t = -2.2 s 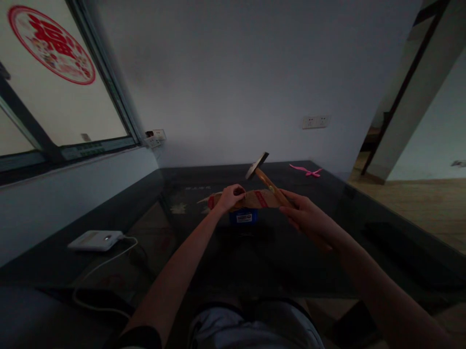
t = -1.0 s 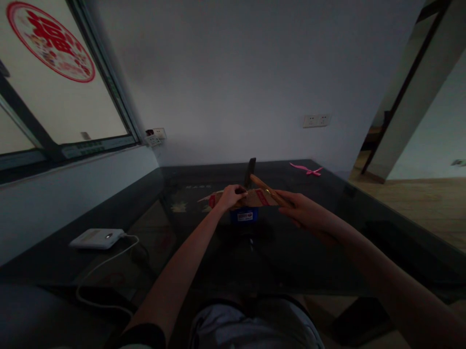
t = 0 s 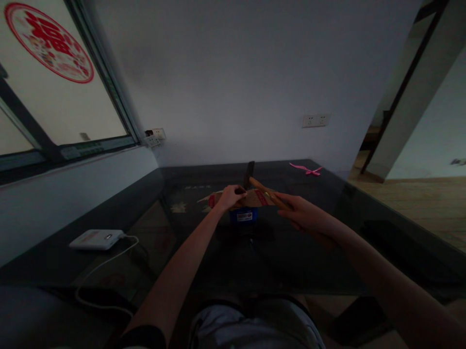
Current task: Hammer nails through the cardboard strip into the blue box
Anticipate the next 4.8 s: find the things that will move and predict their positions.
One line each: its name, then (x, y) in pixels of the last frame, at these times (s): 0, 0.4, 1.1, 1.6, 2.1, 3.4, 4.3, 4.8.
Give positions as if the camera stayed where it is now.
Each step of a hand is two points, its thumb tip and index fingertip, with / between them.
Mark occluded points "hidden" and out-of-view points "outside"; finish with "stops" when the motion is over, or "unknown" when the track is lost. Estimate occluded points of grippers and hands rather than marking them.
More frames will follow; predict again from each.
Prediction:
hammer with wooden handle: (271, 196) (274, 192) (291, 197) (290, 202) (291, 202) (286, 205) (274, 191) (273, 195)
small metal nail: hidden hidden hidden hidden (249, 227) (247, 189) (246, 192) (247, 194)
left hand: (246, 195)/(246, 193) (246, 195)/(245, 194) (243, 217)/(247, 215) (246, 236)/(246, 234) (246, 230)/(250, 227) (248, 191)/(247, 190) stops
right hand: (279, 214)/(268, 194) (281, 211)/(272, 193) (294, 216)/(291, 201) (293, 220)/(291, 204) (293, 220)/(291, 204) (290, 223)/(287, 207) (281, 210)/(271, 192) (282, 213)/(268, 194)

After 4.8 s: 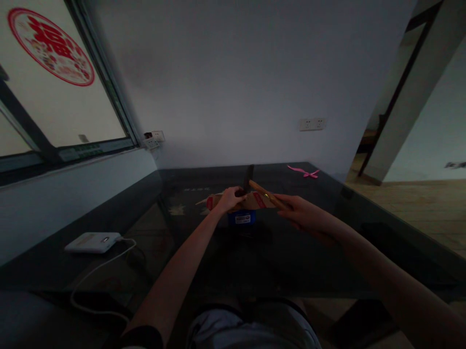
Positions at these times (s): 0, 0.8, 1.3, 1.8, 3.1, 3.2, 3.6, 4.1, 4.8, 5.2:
hammer with wooden handle: (270, 197) (274, 196) (291, 199) (295, 207) (297, 214) (297, 215) (297, 216) (297, 215) (295, 216) (291, 209)
small metal nail: hidden hidden hidden hidden hidden hidden (252, 233) (245, 187) (248, 192) (248, 193)
left hand: (246, 197)/(245, 194) (246, 197)/(245, 193) (243, 194)/(243, 193) (243, 194)/(243, 194) (251, 239)/(252, 238) (251, 240)/(251, 238) (251, 237)/(252, 235) (244, 189)/(243, 188) (249, 192)/(247, 191) (249, 193)/(247, 191)
right hand: (279, 214)/(266, 195) (281, 214)/(271, 196) (299, 221)/(294, 203) (302, 227)/(298, 212) (303, 235)/(299, 218) (303, 235)/(299, 219) (303, 237)/(299, 220) (302, 235)/(298, 219) (301, 235)/(297, 220) (295, 228)/(292, 212)

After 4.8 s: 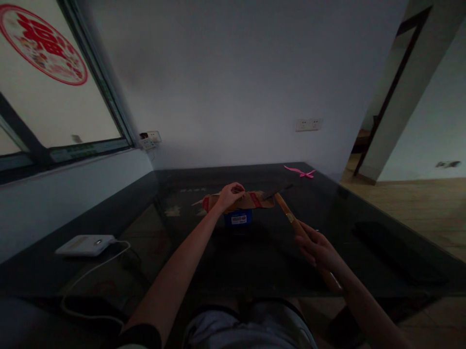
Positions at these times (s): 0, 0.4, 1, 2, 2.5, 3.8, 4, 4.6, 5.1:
hammer with wooden handle: (290, 216) (286, 210) (269, 191) (266, 198) (282, 199) (283, 206) stops
left hand: (245, 193)/(243, 191) (245, 193)/(243, 192) (244, 195)/(243, 194) (244, 196)/(242, 194) (245, 196)/(244, 195) (245, 194)/(244, 194) (245, 194)/(244, 194) (241, 190)/(240, 184) (245, 239)/(249, 235)
right hand: (295, 236)/(292, 220) (290, 228)/(288, 212) (275, 211)/(268, 193) (274, 216)/(265, 197) (287, 220)/(285, 202) (286, 225)/(285, 209) stops

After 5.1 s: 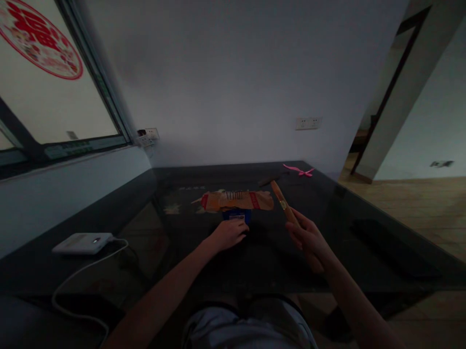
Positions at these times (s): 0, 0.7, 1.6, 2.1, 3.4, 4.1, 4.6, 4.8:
hammer with wooden handle: (283, 206) (284, 204) (282, 205) (279, 199) (267, 196) (263, 193) (262, 193) (261, 197)
left hand: (245, 236)/(248, 233) (239, 234)/(241, 234) (244, 191)/(243, 191) (246, 194)/(244, 194) (245, 196)/(243, 195) (240, 194)/(239, 192) stops
right hand: (287, 223)/(286, 207) (287, 222)/(286, 207) (285, 224)/(284, 208) (282, 218)/(279, 202) (277, 214)/(268, 197) (271, 211)/(262, 194) (269, 212)/(260, 195) (269, 214)/(259, 196)

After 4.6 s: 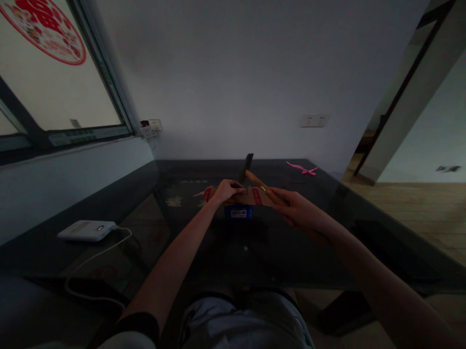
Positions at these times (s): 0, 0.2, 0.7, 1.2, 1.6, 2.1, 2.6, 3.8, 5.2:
hammer with wooden handle: (267, 190) (265, 194) (265, 193) (265, 190) (260, 194) (260, 192) (257, 191) (255, 193) (351, 217)
left hand: (244, 190)/(242, 189) (243, 191)/(242, 189) (243, 191)/(241, 190) (242, 192)/(241, 188) (239, 191)/(237, 189) (238, 191)/(237, 190) (234, 191)/(233, 188) (231, 190)/(232, 189) (221, 220)/(222, 218)
right hand: (273, 209)/(264, 192) (272, 211)/(263, 193) (272, 211)/(262, 194) (271, 209)/(263, 191) (267, 211)/(258, 194) (267, 210)/(258, 194) (264, 211)/(255, 193) (262, 210)/(251, 192) (341, 232)/(337, 209)

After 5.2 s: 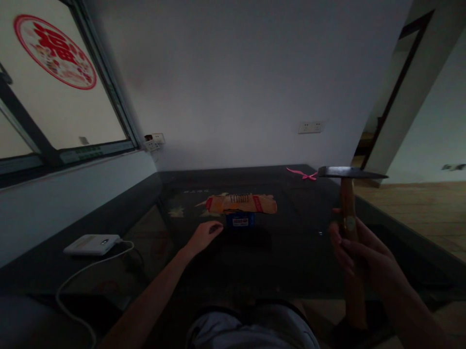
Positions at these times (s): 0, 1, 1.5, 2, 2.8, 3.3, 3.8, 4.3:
hammer with wooden handle: (349, 221) (305, 245) (295, 232) (291, 228) (288, 225) stops
brown cardboard strip with red print: (242, 204) (254, 201) (276, 193) (285, 193) stops
blue box: (240, 220) (252, 216) (276, 207) (284, 207) stops
left hand: (223, 228)/(224, 227) (247, 217)/(242, 206) (272, 208)/(269, 200) (281, 209)/(273, 202) (277, 213)/(272, 205) (262, 221)/(261, 213) stops
right hand: (341, 237)/(336, 213) (304, 248)/(305, 245) (292, 235)/(291, 230) (288, 231)/(286, 227) (284, 227)/(282, 224) stops

